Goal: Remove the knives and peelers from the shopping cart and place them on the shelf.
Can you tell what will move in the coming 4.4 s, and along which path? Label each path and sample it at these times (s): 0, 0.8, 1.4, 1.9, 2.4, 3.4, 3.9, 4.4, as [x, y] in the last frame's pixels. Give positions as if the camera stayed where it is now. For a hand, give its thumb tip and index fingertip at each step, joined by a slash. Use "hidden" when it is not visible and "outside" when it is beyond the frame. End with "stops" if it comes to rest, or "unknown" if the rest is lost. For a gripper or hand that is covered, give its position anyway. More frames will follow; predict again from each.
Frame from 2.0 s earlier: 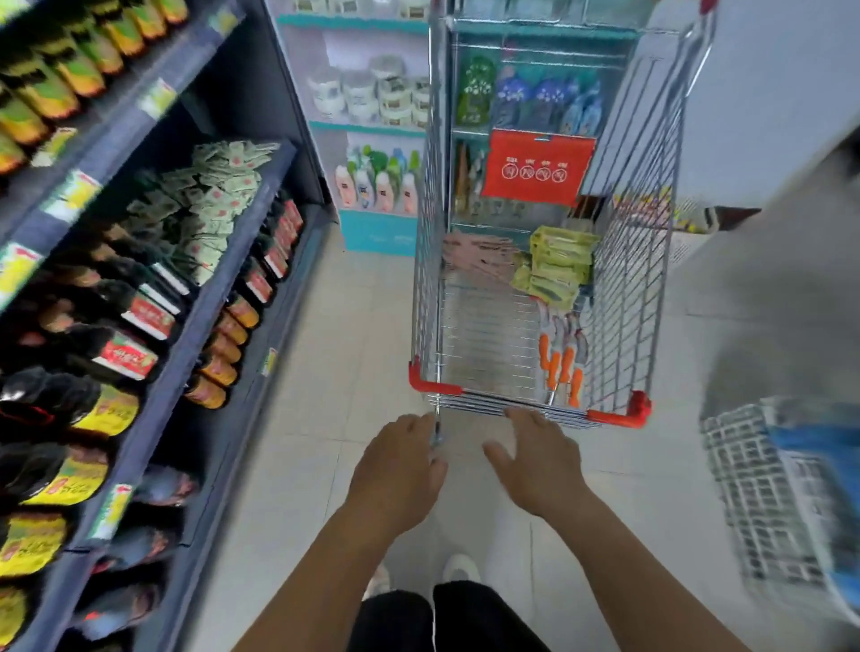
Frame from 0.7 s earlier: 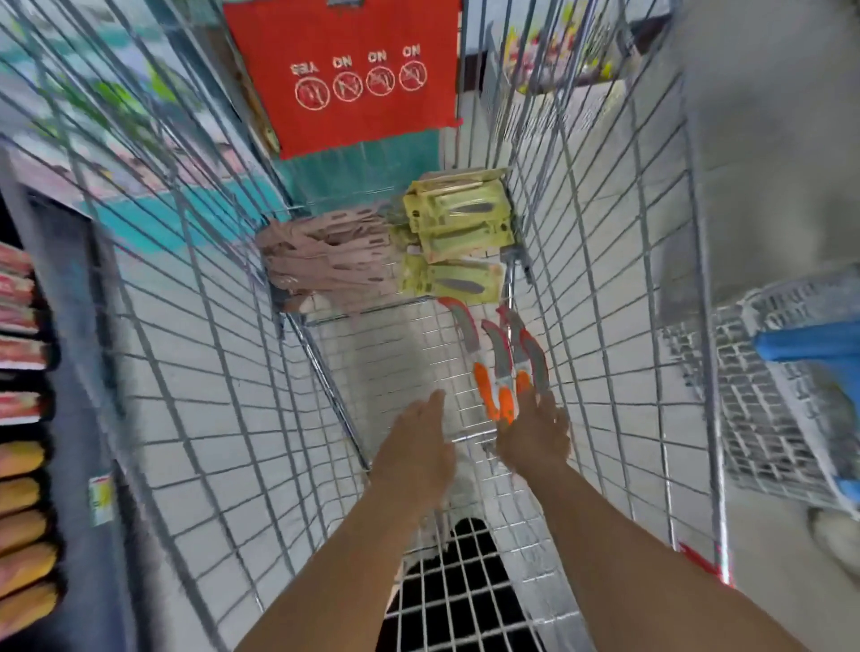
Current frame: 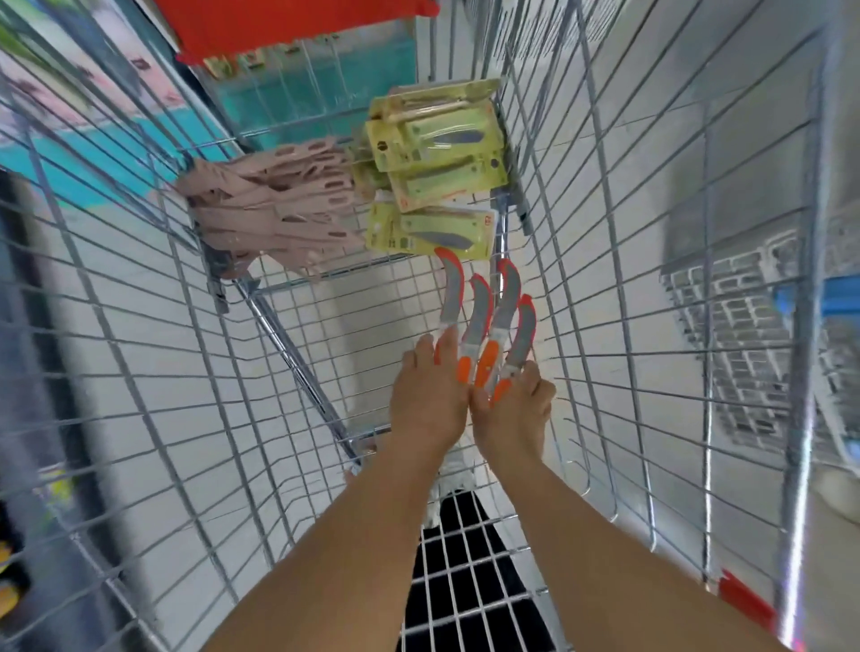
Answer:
pair of orange-handled curved knives: [461, 327] [442, 342] [290, 338] hidden hidden hidden hidden hidden
pair of orange-handled curved knives: [505, 339] [495, 338] [410, 326] hidden hidden hidden hidden hidden
left hand: [464, 370]/[445, 318] [424, 403]/[402, 344] [295, 477]/[215, 386] unknown
right hand: [470, 385]/[525, 361] [485, 395]/[507, 377] [382, 413]/[409, 389] unknown

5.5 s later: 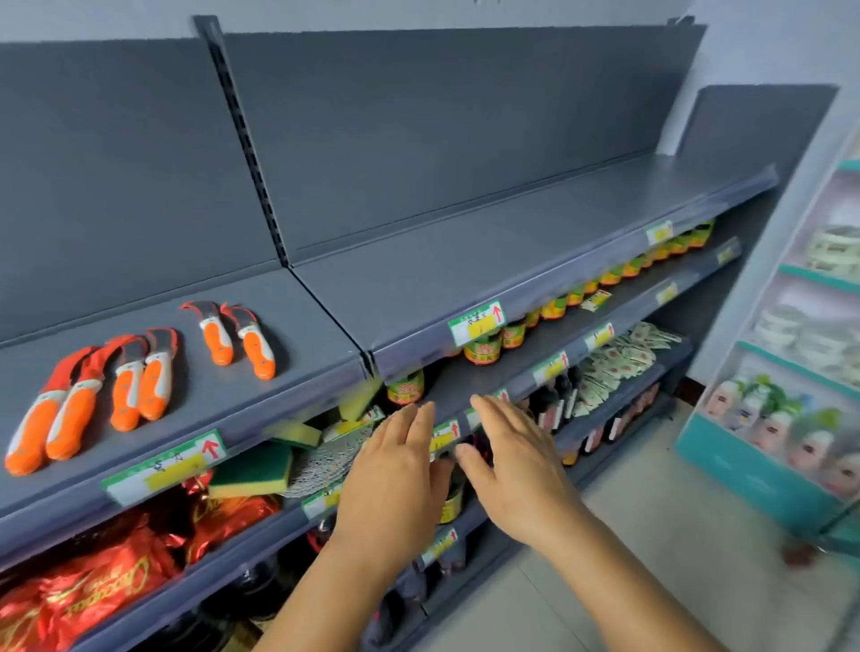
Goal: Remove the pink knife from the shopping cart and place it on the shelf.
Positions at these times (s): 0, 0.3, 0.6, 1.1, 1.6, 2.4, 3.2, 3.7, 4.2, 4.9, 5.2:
pair of pink sheathed knives: hidden hidden hidden hidden hidden hidden outside outside outside outside [812, 376]
left hand: [452, 447]/[434, 388] [646, 539]/[623, 474] [831, 613]/[798, 540] outside outside outside outside outside outside outside outside
right hand: [456, 436]/[472, 384] [642, 530]/[653, 483] [846, 614]/[850, 572] outside outside outside outside outside outside outside outside

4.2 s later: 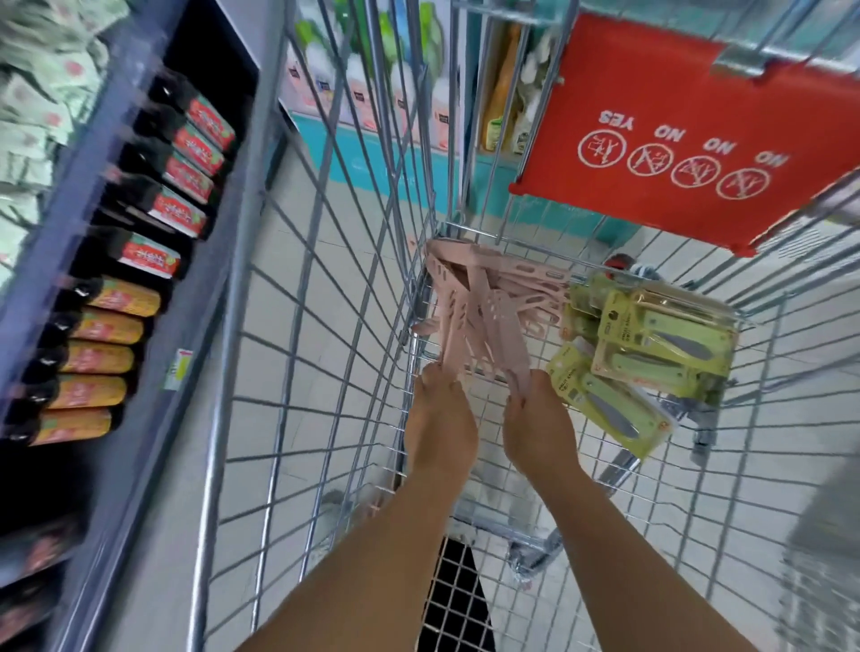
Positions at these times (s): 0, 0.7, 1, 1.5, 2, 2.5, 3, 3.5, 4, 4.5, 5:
pair of pink sheathed knives: [456, 333] [143, 177] hidden hidden hidden hidden hidden hidden hidden hidden hidden
pair of pink sheathed knives: [503, 333] [238, 169] hidden hidden hidden hidden hidden hidden hidden hidden hidden
right hand: [515, 385]/[512, 386] [171, 451]/[166, 311] unknown

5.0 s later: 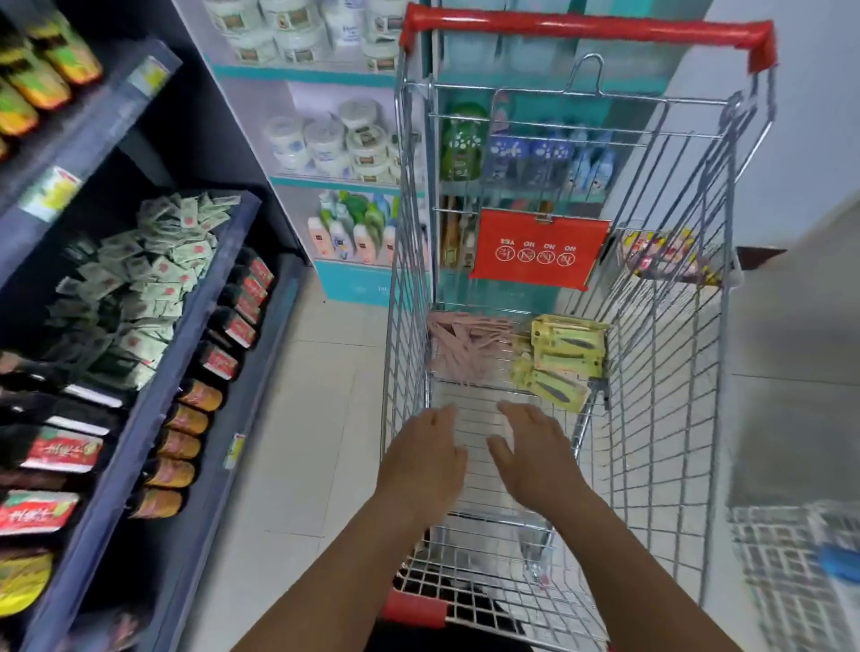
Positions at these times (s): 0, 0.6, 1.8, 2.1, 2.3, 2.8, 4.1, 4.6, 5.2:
pair of pink sheathed knives: hidden hidden [440, 344] [449, 361] [453, 369] [458, 302] hidden hidden hidden
pair of pink sheathed knives: hidden hidden [462, 342] [464, 351] [472, 356] [490, 296] hidden hidden hidden
left hand: [461, 432]/[456, 390] [471, 370]/[456, 345] [458, 382]/[430, 356] [458, 399]/[442, 371] [467, 414]/[442, 387] [460, 349]/[453, 312] unknown
right hand: [489, 429]/[498, 395] [491, 360]/[497, 340] [474, 364]/[480, 352] [485, 379]/[480, 369] [493, 395]/[481, 374] [499, 335]/[493, 304] unknown

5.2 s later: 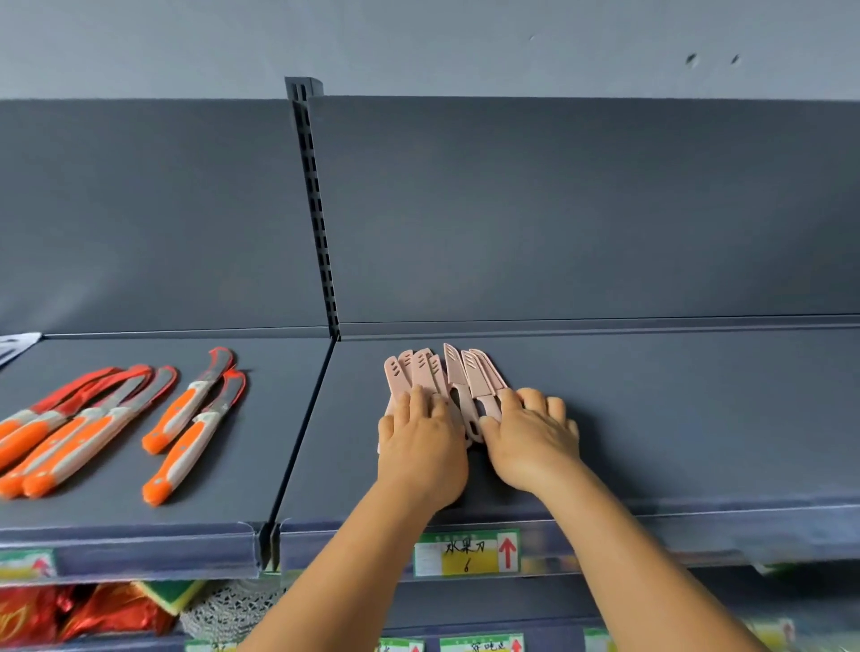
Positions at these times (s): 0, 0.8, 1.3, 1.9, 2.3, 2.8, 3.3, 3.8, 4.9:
left hand: [454, 416]/[443, 387] outside outside unknown
right hand: [483, 408]/[501, 386] outside outside unknown

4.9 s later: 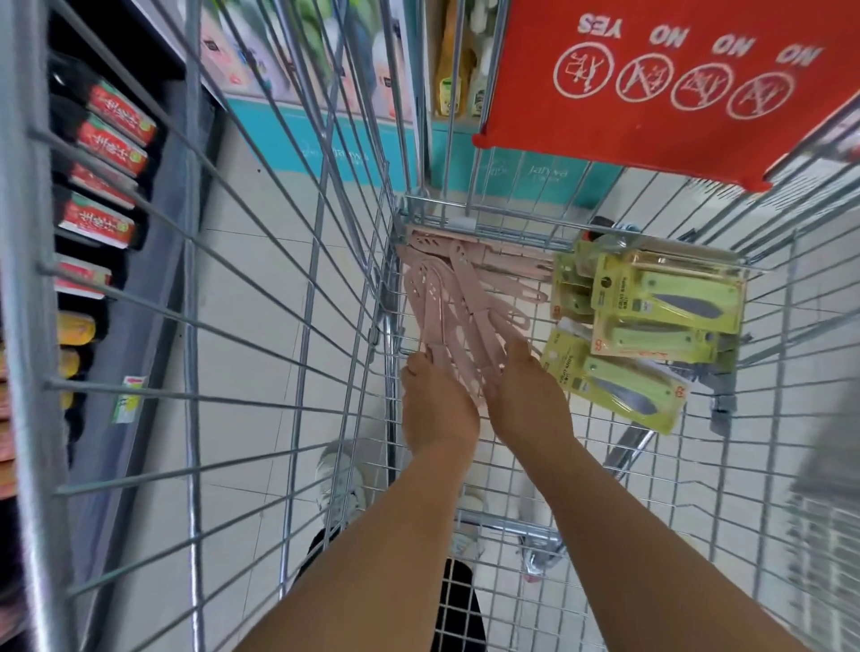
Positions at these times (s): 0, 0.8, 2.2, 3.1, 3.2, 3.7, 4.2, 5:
pair of pink sheathed knives: [430, 320] [406, 328] hidden hidden hidden hidden hidden hidden
pair of pink sheathed knives: [473, 316] [463, 305] outside hidden hidden hidden hidden hidden
left hand: [442, 376]/[427, 362] [414, 413]/[399, 381] unknown
right hand: [495, 377]/[507, 338] [447, 358]/[484, 352] unknown

